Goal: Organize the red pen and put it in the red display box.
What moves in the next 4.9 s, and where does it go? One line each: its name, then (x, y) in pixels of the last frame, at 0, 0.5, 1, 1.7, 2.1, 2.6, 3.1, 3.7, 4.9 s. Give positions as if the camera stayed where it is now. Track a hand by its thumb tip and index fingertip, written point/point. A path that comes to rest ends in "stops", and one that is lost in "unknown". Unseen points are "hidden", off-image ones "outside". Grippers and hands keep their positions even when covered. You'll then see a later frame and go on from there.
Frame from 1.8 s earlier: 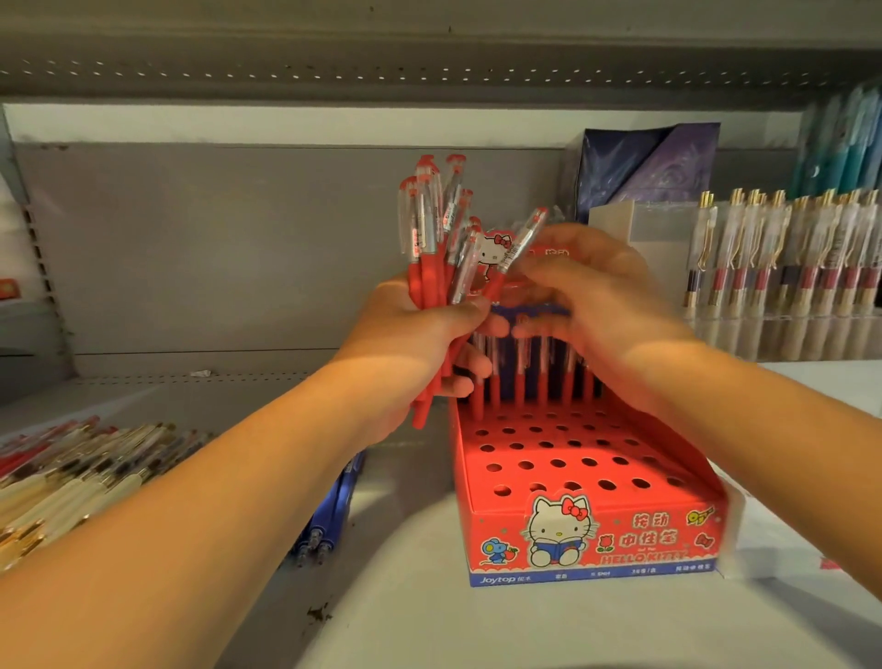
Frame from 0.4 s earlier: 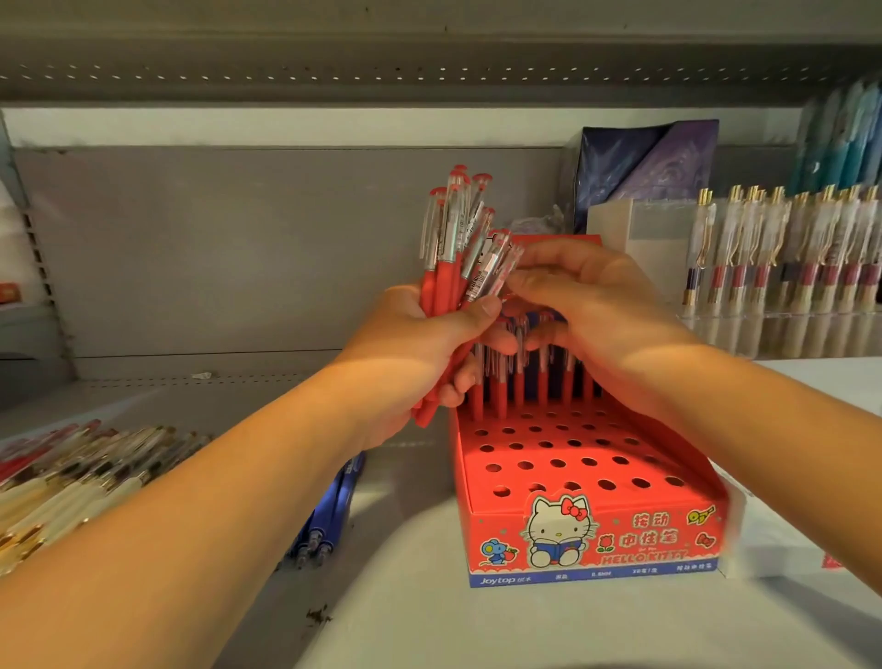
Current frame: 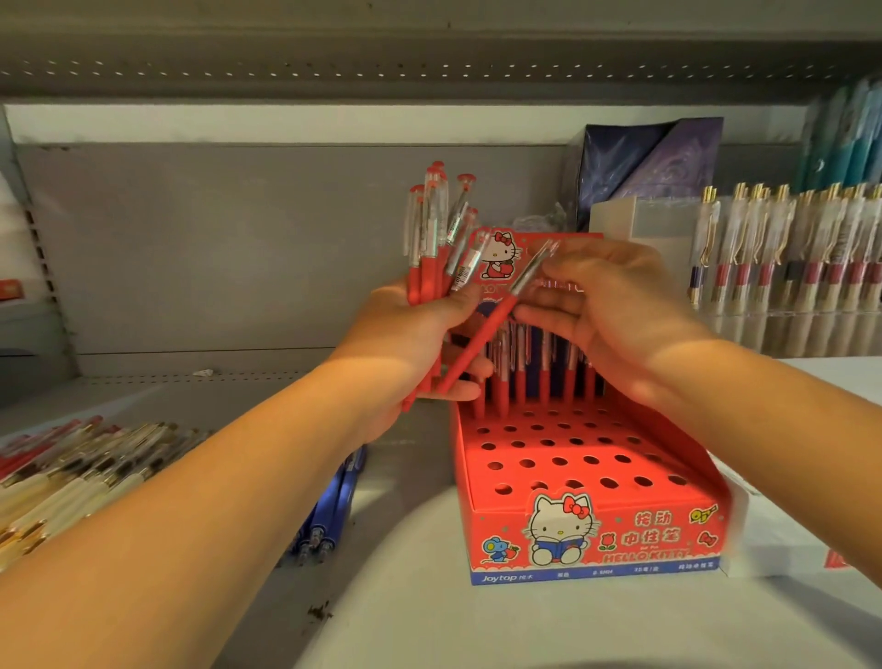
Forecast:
bunch of red pens: (429, 280) (422, 278) (430, 282) (434, 283) (426, 275) (440, 277) (461, 291) (423, 286) (450, 299)
red pen with clear cap: (498, 317) (529, 337) (527, 366) stops
red pen with clear cap: hidden hidden hidden (508, 296) (556, 321) (551, 363) stops
red pen with clear cap: hidden hidden hidden hidden hidden hidden hidden (534, 310) (581, 367)
left hand: (480, 287)/(480, 298) (462, 279)/(463, 285) (470, 286)/(471, 299) (482, 284)/(499, 294) (465, 266)/(487, 280) (488, 274)/(499, 274) (521, 307)/(524, 311) (472, 273)/(478, 300) (499, 310)/(502, 323)
right hand: (538, 266)/(527, 254) (539, 277)/(523, 249) (540, 318)/(513, 303) (540, 247)/(549, 233) (561, 257)/(564, 231) (553, 299)/(548, 277) (532, 252)/(528, 223) (563, 237)/(558, 210) (557, 269)/(544, 240)

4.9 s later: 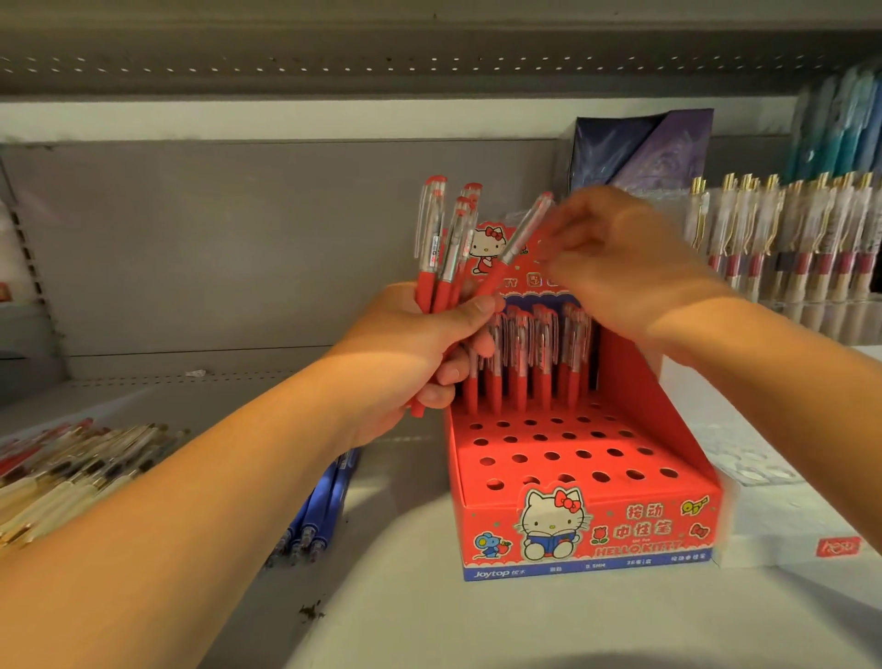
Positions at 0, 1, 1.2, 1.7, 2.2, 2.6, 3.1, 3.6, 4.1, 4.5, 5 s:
bunch of red pens: (440, 294) (421, 289) (420, 287) (437, 295) (459, 308) (459, 305) (406, 278) (404, 280) (440, 294) hidden hidden
red pen with clear cap: (489, 283) (599, 318) (596, 326) (596, 349) (595, 362) stops
red pen with clear cap: hidden hidden hidden hidden (485, 308) (483, 306) (507, 314) (484, 358) (474, 373) stops
red pen with clear cap: hidden hidden hidden hidden hidden hidden hidden hidden hidden (499, 299) (510, 341)
left hand: (489, 305)/(493, 318) (465, 289)/(469, 307) (452, 295)/(470, 304) (472, 288)/(487, 303) (491, 311)/(520, 313) (493, 308)/(519, 314) (437, 276)/(457, 280) (420, 281)/(433, 289) (472, 286)/(475, 298) (455, 287)/(479, 294) (410, 264)/(424, 275)
right hand: (547, 263)/(534, 233) (590, 248)/(558, 230) (594, 268)/(571, 252) (614, 306)/(593, 280) (510, 262)/(504, 254) (505, 262)/(502, 233) (507, 275)/(532, 223) (478, 332)/(491, 287) (496, 269)/(491, 243) (543, 223)/(555, 206) (502, 281)/(511, 255)

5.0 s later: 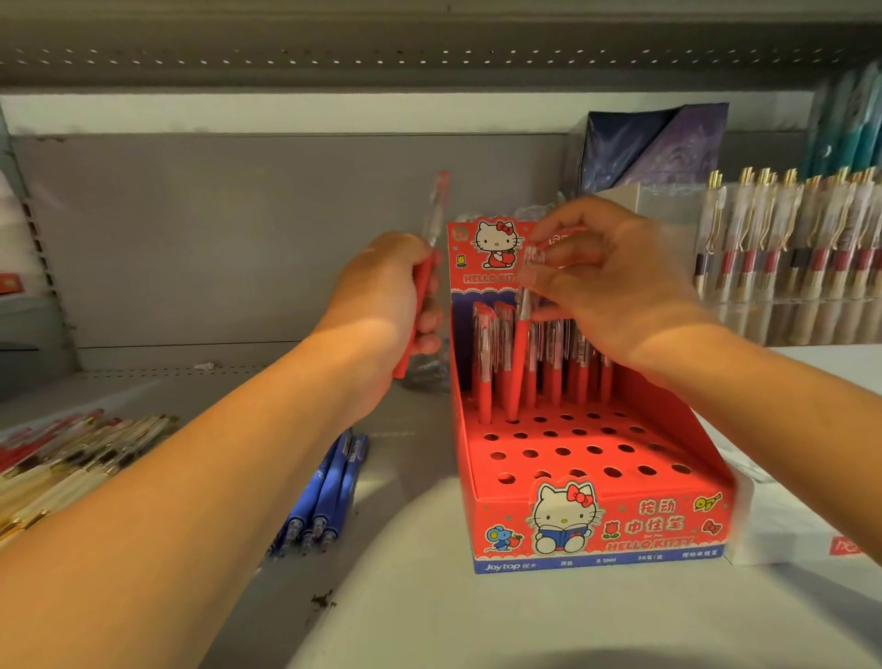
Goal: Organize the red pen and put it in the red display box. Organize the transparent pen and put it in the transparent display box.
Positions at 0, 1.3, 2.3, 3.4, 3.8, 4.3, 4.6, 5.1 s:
red pen with clear cap: (521, 335) (510, 365) (510, 365) hidden hidden hidden hidden hidden
red pen with clear cap: (422, 279) (545, 325) (540, 359) hidden hidden hidden hidden hidden
bunch of red pens: (36, 437) (36, 437) (36, 437) (36, 437) (36, 437) (36, 437) outside outside
red pen with clear cap: hidden hidden hidden hidden hidden outside outside (31, 493)
left hand: (422, 257)/(436, 268) (471, 388)/(488, 362) (471, 386)/(490, 360) outside outside (42, 456)/(20, 446) (18, 469)/(4, 472) outside/(49, 445)
right hand: (514, 275)/(524, 248) (544, 268)/(548, 234) (527, 304)/(538, 313) (2, 410)/(15, 407) outside outside/(29, 473) outside/(19, 473) (27, 477)/(43, 464)

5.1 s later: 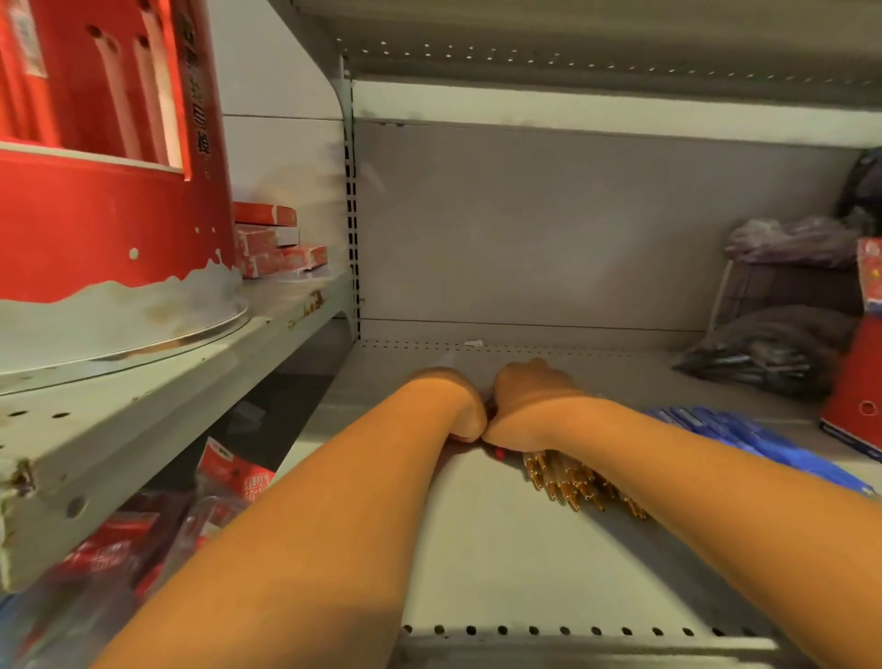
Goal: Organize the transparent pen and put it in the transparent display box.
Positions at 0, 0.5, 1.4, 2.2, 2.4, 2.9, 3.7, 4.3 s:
bunch of red pens: (442, 432) (421, 418) (698, 309) outside outside outside outside outside
red pen with clear cap: (498, 450) (504, 407) (839, 338) outside outside outside outside outside
left hand: (450, 434)/(457, 409) (444, 413)/(444, 415) (762, 293)/(742, 279) outside outside outside outside outside
right hand: (485, 436)/(498, 426) (487, 388)/(509, 402) (796, 358)/(783, 317) outside outside outside outside outside

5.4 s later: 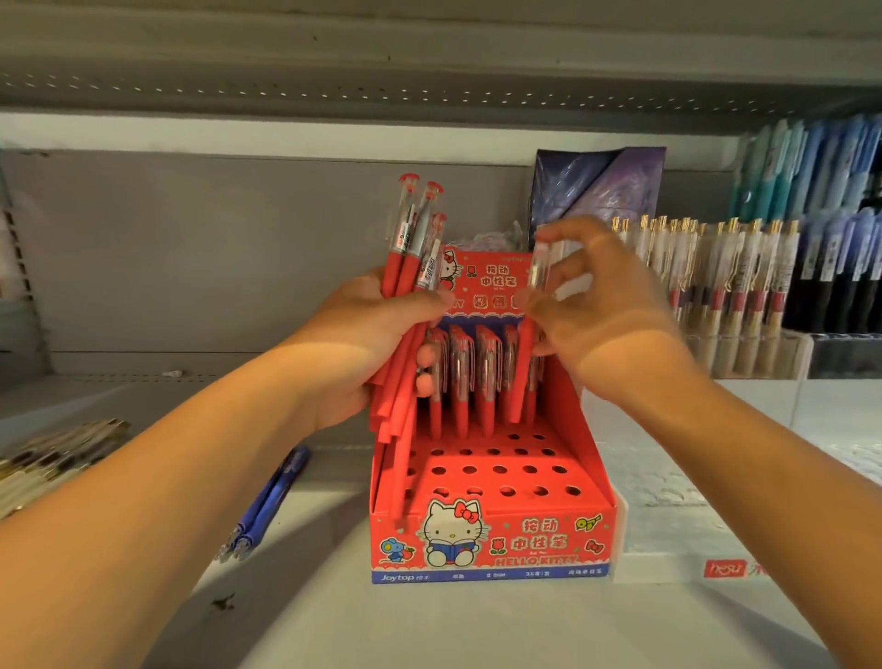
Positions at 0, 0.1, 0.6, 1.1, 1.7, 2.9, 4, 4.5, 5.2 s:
bunch of red pens: (404, 314) (408, 314) (399, 305) (402, 307) (424, 311) (401, 300) (374, 283) (364, 271) (383, 282)
red pen with clear cap: (526, 332) (523, 349) (512, 385) stops
red pen with clear cap: hidden hidden hidden (418, 419) (433, 419) (538, 380) (536, 390) stops
red pen with clear cap: hidden hidden hidden hidden hidden hidden (435, 310) (422, 377) (409, 399)
left hand: (457, 298)/(442, 295) (461, 297)/(444, 294) (447, 280)/(441, 285) (451, 278)/(447, 283) (476, 291)/(483, 298) (456, 286)/(439, 305) (433, 267)/(436, 288) (423, 260)/(408, 283) (443, 288)/(435, 307)
right hand: (516, 288)/(530, 235) (505, 312)/(515, 260) (506, 356)/(507, 343) (443, 327)/(447, 296) (451, 335)/(461, 304) (545, 336)/(541, 315) (460, 245)/(488, 225) (418, 331)/(439, 296) (447, 283)/(447, 260)

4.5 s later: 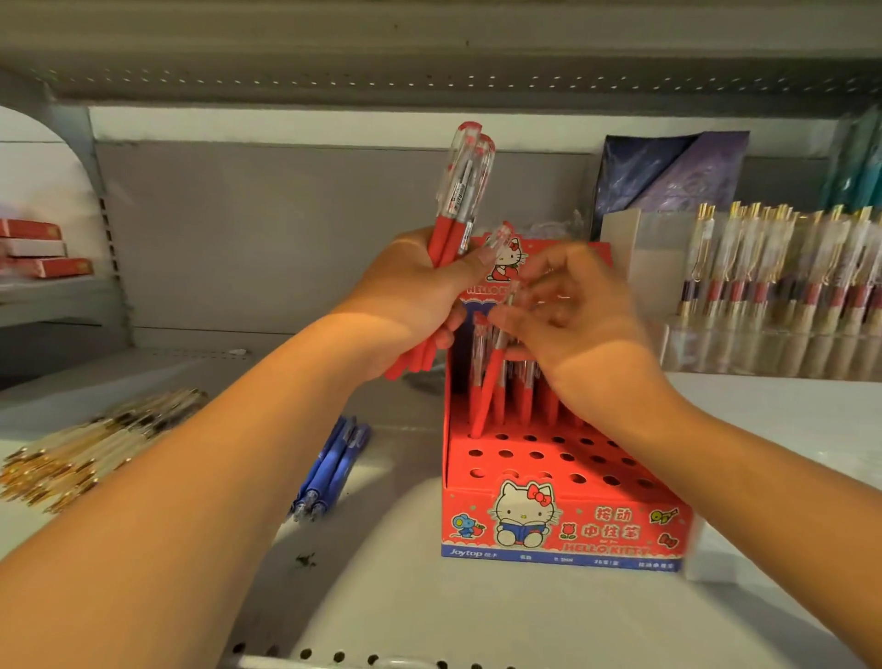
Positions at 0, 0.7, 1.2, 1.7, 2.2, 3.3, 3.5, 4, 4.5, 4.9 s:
bunch of red pens: (441, 255) (461, 266) (429, 246) (446, 266) (445, 265) (464, 278) (478, 292) (457, 266) (461, 266) (464, 279)
red pen with clear cap: (493, 361) (478, 382) stops
red pen with clear cap: hidden (482, 310) (540, 290) (527, 356) (511, 372) (508, 383) stops
red pen with clear cap: hidden hidden hidden hidden hidden hidden (495, 323) (549, 306) (561, 353) (548, 367)
left hand: (499, 246)/(485, 268) (520, 274)/(511, 291) (476, 228)/(485, 256) (487, 248)/(492, 267) (492, 249)/(492, 259) (518, 277)/(515, 287) (532, 313)/(526, 310) (501, 253)/(508, 269) (507, 259)/(519, 277) (512, 268)/(498, 283)
right hand: (489, 316)/(518, 281) (525, 269)/(525, 245) (600, 247)/(613, 227) (541, 289)/(545, 266) (524, 316)/(519, 307) (528, 274)/(531, 275) (535, 259)/(547, 267) (590, 235)/(593, 236) (548, 284)/(565, 271) (519, 308)/(554, 281)

